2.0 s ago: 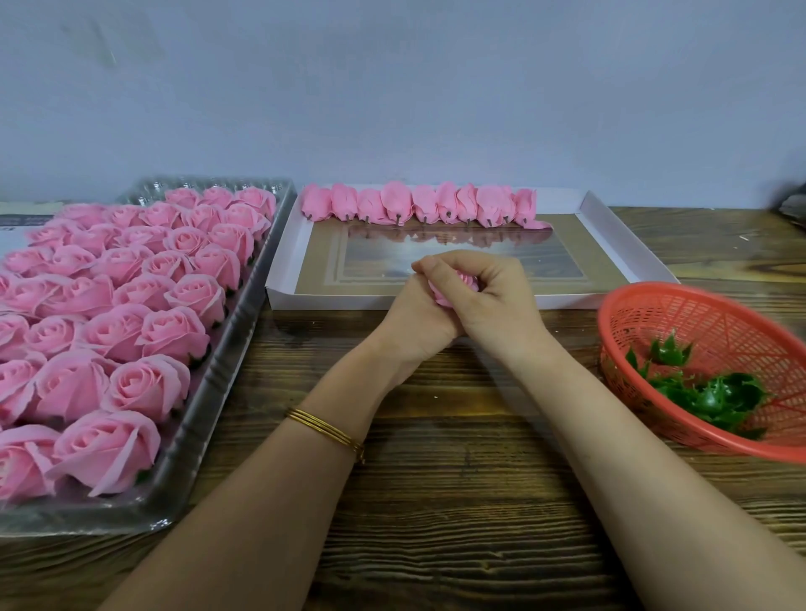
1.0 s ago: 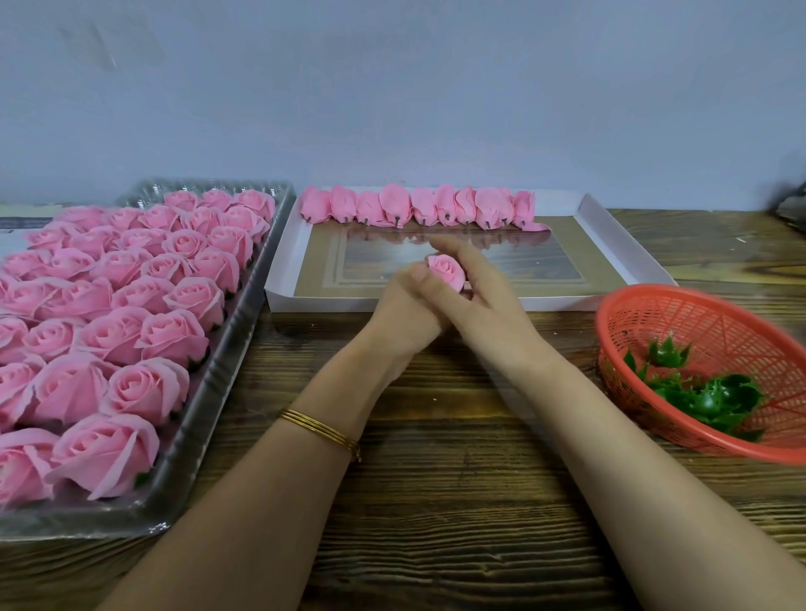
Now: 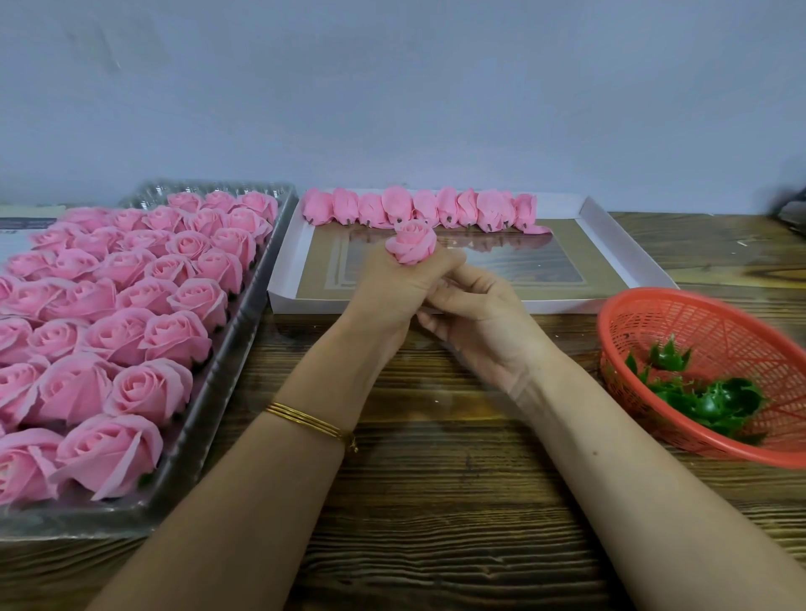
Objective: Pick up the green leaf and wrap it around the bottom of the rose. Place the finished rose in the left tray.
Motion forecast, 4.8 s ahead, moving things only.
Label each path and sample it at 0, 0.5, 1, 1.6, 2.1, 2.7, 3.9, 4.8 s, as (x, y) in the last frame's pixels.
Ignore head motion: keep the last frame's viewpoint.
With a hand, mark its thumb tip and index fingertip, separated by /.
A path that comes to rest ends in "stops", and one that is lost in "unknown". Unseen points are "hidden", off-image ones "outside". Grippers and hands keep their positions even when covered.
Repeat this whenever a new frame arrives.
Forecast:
pink rose with green calyx: (412, 244) (417, 247) (423, 247) (423, 271) (424, 267) (429, 274) (225, 119) (137, 198)
left hand: (466, 256)/(444, 265) (469, 257)/(453, 270) (472, 263)/(461, 269) (472, 219)/(429, 186) (440, 260)/(417, 254) (440, 274)/(425, 259) (244, 127)/(235, 133) (150, 204)/(139, 203)
right hand: (417, 292)/(410, 269) (418, 294)/(405, 268) (420, 293)/(408, 266) (415, 292)/(403, 271) (410, 310)/(403, 296) (414, 314)/(428, 268) (382, 354)/(373, 347) (390, 351)/(376, 342)

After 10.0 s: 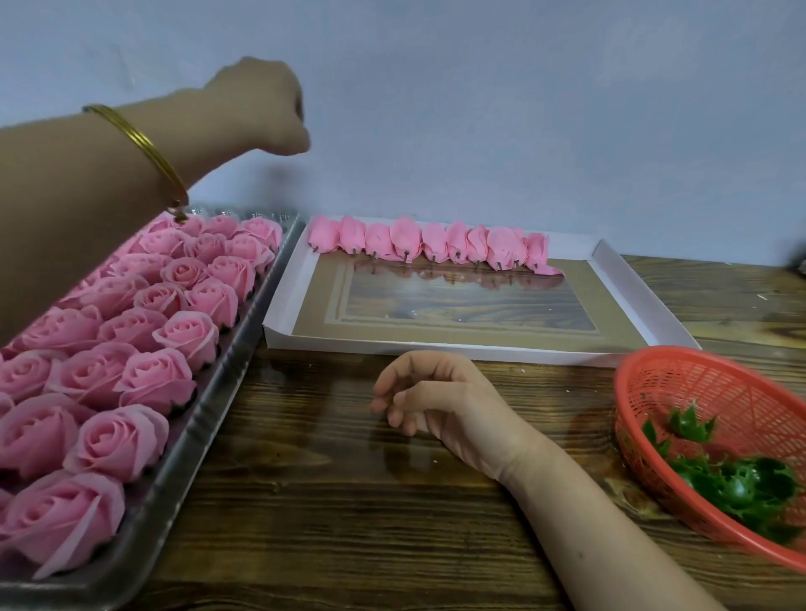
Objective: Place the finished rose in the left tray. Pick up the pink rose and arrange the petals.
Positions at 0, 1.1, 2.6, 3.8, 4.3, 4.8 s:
pink rosebud: (536, 252) (536, 252) (536, 251) (536, 251) (540, 237) (545, 220)
left hand: (296, 142)/(295, 130) (398, 292)/(406, 292) (400, 296)/(408, 299) stops
right hand: (394, 408)/(374, 394) (442, 346)/(435, 344) (539, 240)/(545, 240) (540, 254)/(542, 244) unknown

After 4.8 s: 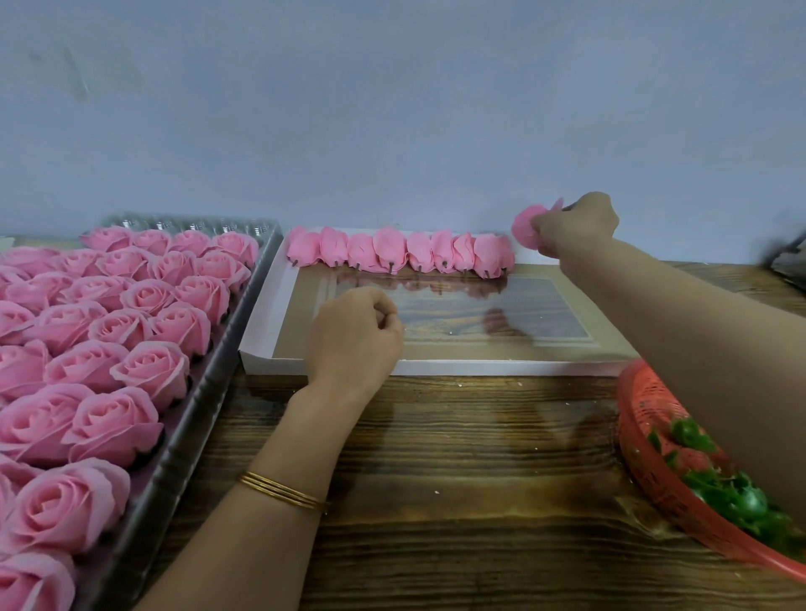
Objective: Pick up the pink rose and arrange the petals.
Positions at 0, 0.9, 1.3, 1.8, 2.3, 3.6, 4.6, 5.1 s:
pink rosebud: (533, 227) (456, 303) (454, 314) (447, 321) (440, 324) (453, 328) (453, 336) (463, 351)
left hand: (388, 309)/(398, 314) (470, 319)/(471, 320) (485, 322)/(492, 315) (489, 325)/(489, 319) (487, 321)/(470, 319) (477, 327)/(472, 340) (495, 362)/(471, 351) (499, 373)/(487, 351)
right hand: (538, 221)/(556, 214) (459, 308)/(458, 314) (456, 319)/(471, 320) (459, 326)/(459, 320) (458, 356)/(450, 347) (462, 349)/(470, 328) (489, 327)/(487, 329) (469, 337)/(472, 328)

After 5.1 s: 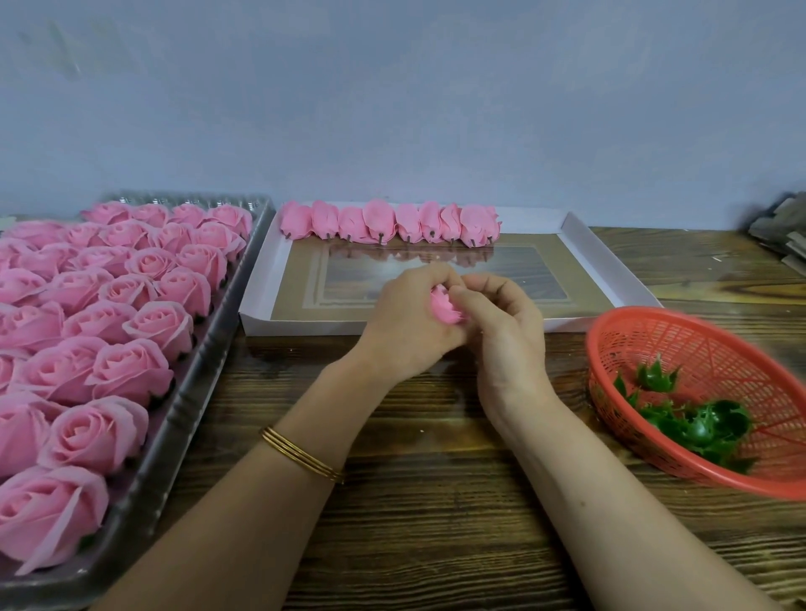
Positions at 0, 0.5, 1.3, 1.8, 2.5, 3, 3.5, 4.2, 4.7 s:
pink rosebud: (443, 304) (418, 274) (417, 273) (418, 274) (421, 273) (427, 281) (439, 301) (416, 273) (416, 272)
left hand: (478, 325)/(467, 306) (464, 277)/(436, 270) (472, 271)/(456, 264) (473, 276)/(460, 264) (474, 279)/(464, 269) (464, 297)/(459, 290) (470, 319)/(464, 305) (461, 266)/(443, 286) (464, 261)/(448, 278)
right hand: (451, 294)/(454, 287) (408, 330)/(421, 302) (406, 321)/(407, 302) (408, 322)/(406, 304) (411, 320)/(409, 305) (444, 287)/(412, 283) (430, 298)/(419, 290) (447, 302)/(426, 300) (407, 320)/(422, 292)

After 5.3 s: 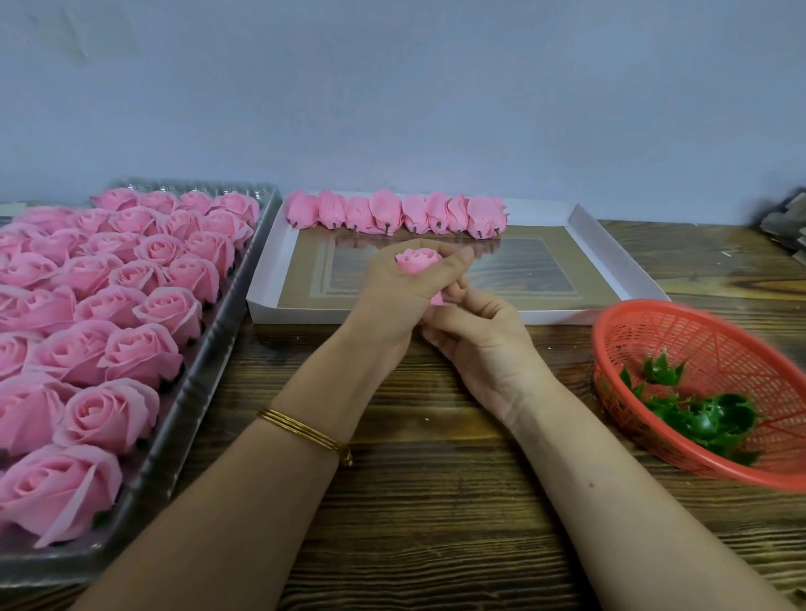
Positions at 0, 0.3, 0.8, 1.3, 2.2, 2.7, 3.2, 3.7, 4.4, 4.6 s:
pink rosebud: (418, 262) (425, 266) (421, 268) (429, 268) (438, 300) (401, 288) (415, 289) (423, 301) (401, 287) (390, 281)
left hand: (469, 257)/(463, 264) (478, 268)/(469, 271) (476, 266)/(470, 274) (482, 274)/(477, 279) (464, 316)/(471, 302) (447, 277)/(442, 279) (481, 289)/(465, 287) (461, 304)/(457, 290) (444, 275)/(436, 276) (434, 260)/(424, 265)
right hand: (416, 316)/(413, 290) (412, 319)/(414, 295) (410, 316)/(415, 291) (422, 310)/(424, 307) (426, 292)/(424, 288) (417, 340)/(405, 317) (411, 335)/(416, 330) (429, 284)/(402, 300) (442, 292)/(402, 306) (403, 337)/(401, 305)

